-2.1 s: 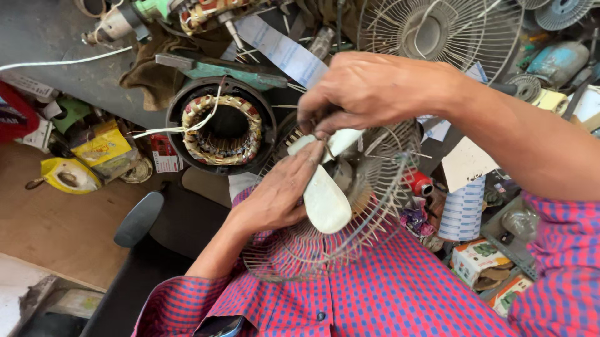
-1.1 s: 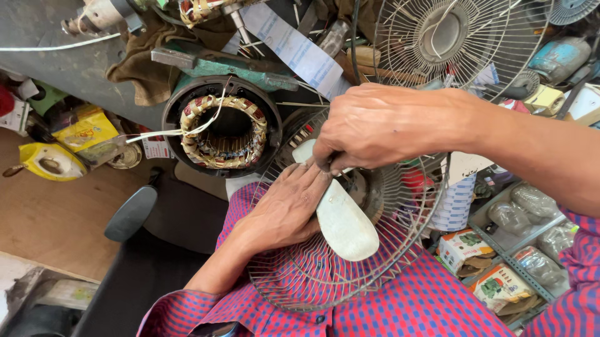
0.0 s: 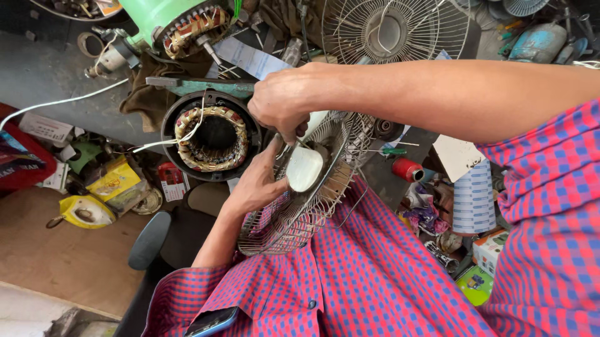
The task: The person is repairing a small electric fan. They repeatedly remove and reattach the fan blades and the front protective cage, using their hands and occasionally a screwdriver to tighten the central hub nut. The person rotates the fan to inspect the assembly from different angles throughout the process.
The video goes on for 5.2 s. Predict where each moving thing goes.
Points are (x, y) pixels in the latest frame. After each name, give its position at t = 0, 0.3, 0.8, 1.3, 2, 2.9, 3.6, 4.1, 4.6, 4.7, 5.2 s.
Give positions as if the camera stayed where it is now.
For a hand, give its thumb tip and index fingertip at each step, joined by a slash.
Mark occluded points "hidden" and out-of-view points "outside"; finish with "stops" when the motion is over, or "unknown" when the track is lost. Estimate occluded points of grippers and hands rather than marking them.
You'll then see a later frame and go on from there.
small electric fan with wire cage: (309, 178) (309, 174) (304, 172) (305, 166) (301, 172) (310, 159) (317, 152) (316, 151) (296, 131) (294, 129) (296, 123)
left hand: (293, 179)/(277, 133) (293, 175)/(284, 131) (296, 179)/(290, 133) (300, 177)/(288, 133) (295, 175)/(287, 124) (296, 172)/(287, 109) (305, 181)/(304, 104) (307, 176)/(310, 104) (255, 94)/(286, 85) (247, 82)/(283, 85) (257, 64)/(292, 70)
right hand: (298, 142)/(290, 124) (296, 146)/(291, 136) (302, 143)/(294, 145) (303, 142)/(295, 144) (306, 147)/(297, 140) (324, 90)/(319, 76) (338, 181)/(349, 152) (313, 180)/(335, 136) (299, 160)/(328, 121) (298, 157)/(330, 120) (299, 150)/(333, 116)

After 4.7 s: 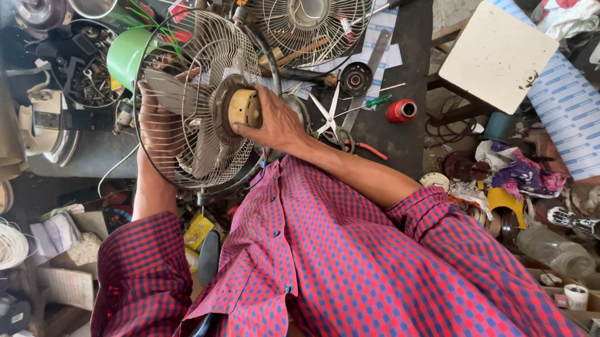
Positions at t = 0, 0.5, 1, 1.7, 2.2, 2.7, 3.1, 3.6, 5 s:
small electric fan with wire cage: (218, 105) (216, 98) (216, 96) (217, 93) (220, 92) (216, 91) (216, 92) (218, 96) (202, 100)
left hand: (137, 81)/(188, 72) (138, 63)/(184, 55) (121, 71)/(180, 53) (130, 59)/(181, 50) (135, 58)/(190, 46) (127, 56)/(189, 47) (128, 56)/(184, 44) (140, 65)/(188, 57) (147, 71)/(178, 55)
right hand: (236, 128)/(259, 83) (232, 121)/(255, 78) (230, 127)/(253, 73) (228, 128)/(258, 74) (231, 130)/(266, 78) (230, 133)/(261, 75) (231, 134)/(260, 76) (235, 137)/(261, 81) (233, 72)/(236, 32)

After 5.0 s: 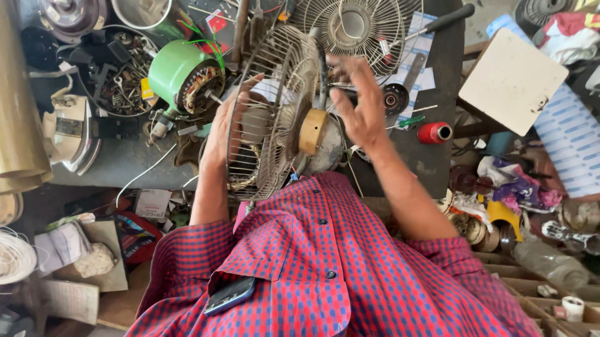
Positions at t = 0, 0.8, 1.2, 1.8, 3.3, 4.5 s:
small electric fan with wire cage: (281, 120) (271, 138) (273, 138) (275, 131) (306, 123) (326, 124)
left hand: (243, 92)/(261, 77) (239, 132)/(257, 101) (263, 117)/(265, 87) (273, 124)/(245, 75) (310, 129)/(299, 81) (332, 125)/(319, 89)
right hand: (330, 99)/(326, 62) (240, 62)/(258, 64) (243, 61)/(261, 70) (258, 46)/(261, 36) (324, 170)/(341, 121) (403, 127)/(405, 121)

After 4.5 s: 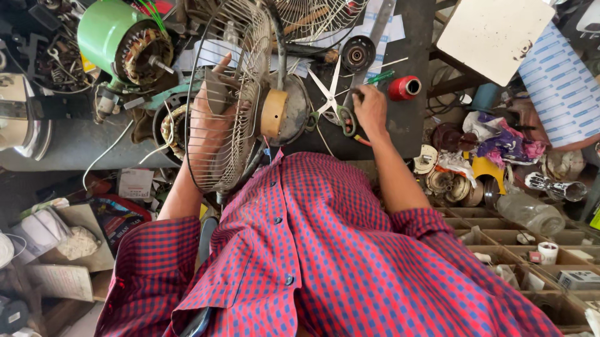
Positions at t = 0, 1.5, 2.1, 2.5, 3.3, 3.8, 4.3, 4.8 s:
small electric fan with wire cage: (244, 103) (236, 114) (236, 116) (235, 116) (235, 117) (235, 117) (234, 114) (238, 108)
left hand: (250, 105)/(228, 62) (237, 122)/(212, 68) (238, 122)/(213, 68) (238, 122)/(214, 68) (236, 121)/(209, 68) (235, 125)/(208, 69) (234, 120)/(208, 65) (235, 119)/(210, 64)
right hand: (351, 95)/(354, 88) (285, 116)/(288, 103) (283, 113)/(286, 106) stops

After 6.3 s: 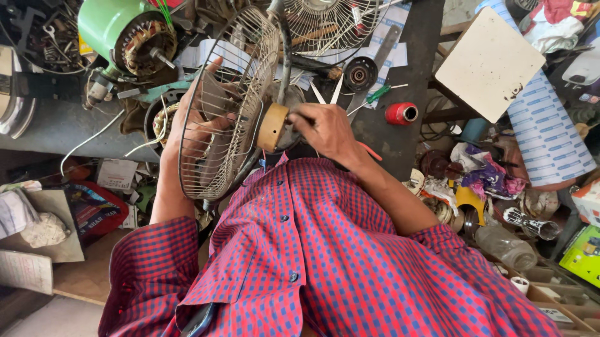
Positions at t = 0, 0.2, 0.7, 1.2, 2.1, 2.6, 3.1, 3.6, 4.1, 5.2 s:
small electric fan with wire cage: (242, 110) (240, 112) (239, 114) (240, 112) (241, 106) (236, 105) (231, 100) (238, 102) (235, 98) (235, 104)
red-handled pliers: (367, 150) (367, 150) (367, 150) (367, 150) (367, 150) (317, 185) (292, 217) (302, 230) (295, 225) (300, 249)
left hand: (238, 123)/(218, 62) (238, 124)/(218, 63) (239, 127)/(217, 65) (237, 120)/(221, 64) (238, 123)/(220, 64) (235, 120)/(216, 60) (230, 117)/(220, 65) (230, 117)/(237, 99) (232, 114)/(239, 94) (234, 123)/(241, 64)
right hand: (296, 116)/(298, 115) (327, 102)/(328, 99) (330, 89)/(334, 93) (329, 100)/(330, 94) (328, 142)/(345, 123) (342, 165)/(349, 146) (299, 188)/(303, 189) (268, 164)/(279, 159) (267, 171)/(274, 166) (284, 162)/(298, 157)

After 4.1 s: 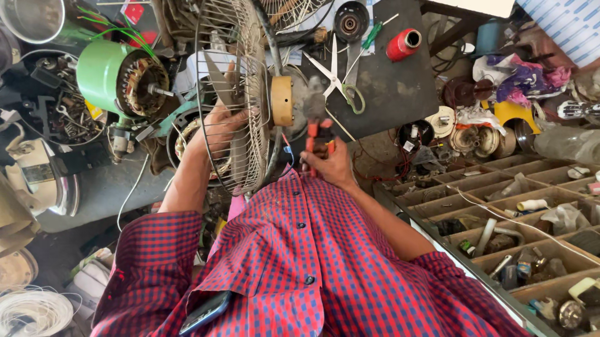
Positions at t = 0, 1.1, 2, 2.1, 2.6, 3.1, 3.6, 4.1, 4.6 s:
red-handled pliers: (317, 126) (331, 111) (326, 125) (315, 138) (319, 136) (325, 129) (318, 136) (307, 132) (350, 98)
left hand: (254, 112)/(253, 95) (257, 116)/(244, 66) (254, 113)/(245, 68) (254, 112)/(247, 70) (255, 110)/(256, 87) (254, 110)/(246, 69) (257, 112)/(247, 69) (257, 112)/(254, 80) (257, 112)/(258, 78)
right hand: (305, 153)/(310, 146) (317, 140)/(329, 130) (302, 151)/(306, 148) (300, 156)/(305, 150) (299, 160)/(304, 153) (301, 152)/(307, 145) (301, 148)/(310, 136) (302, 149)/(307, 136) (352, 115)/(365, 95)

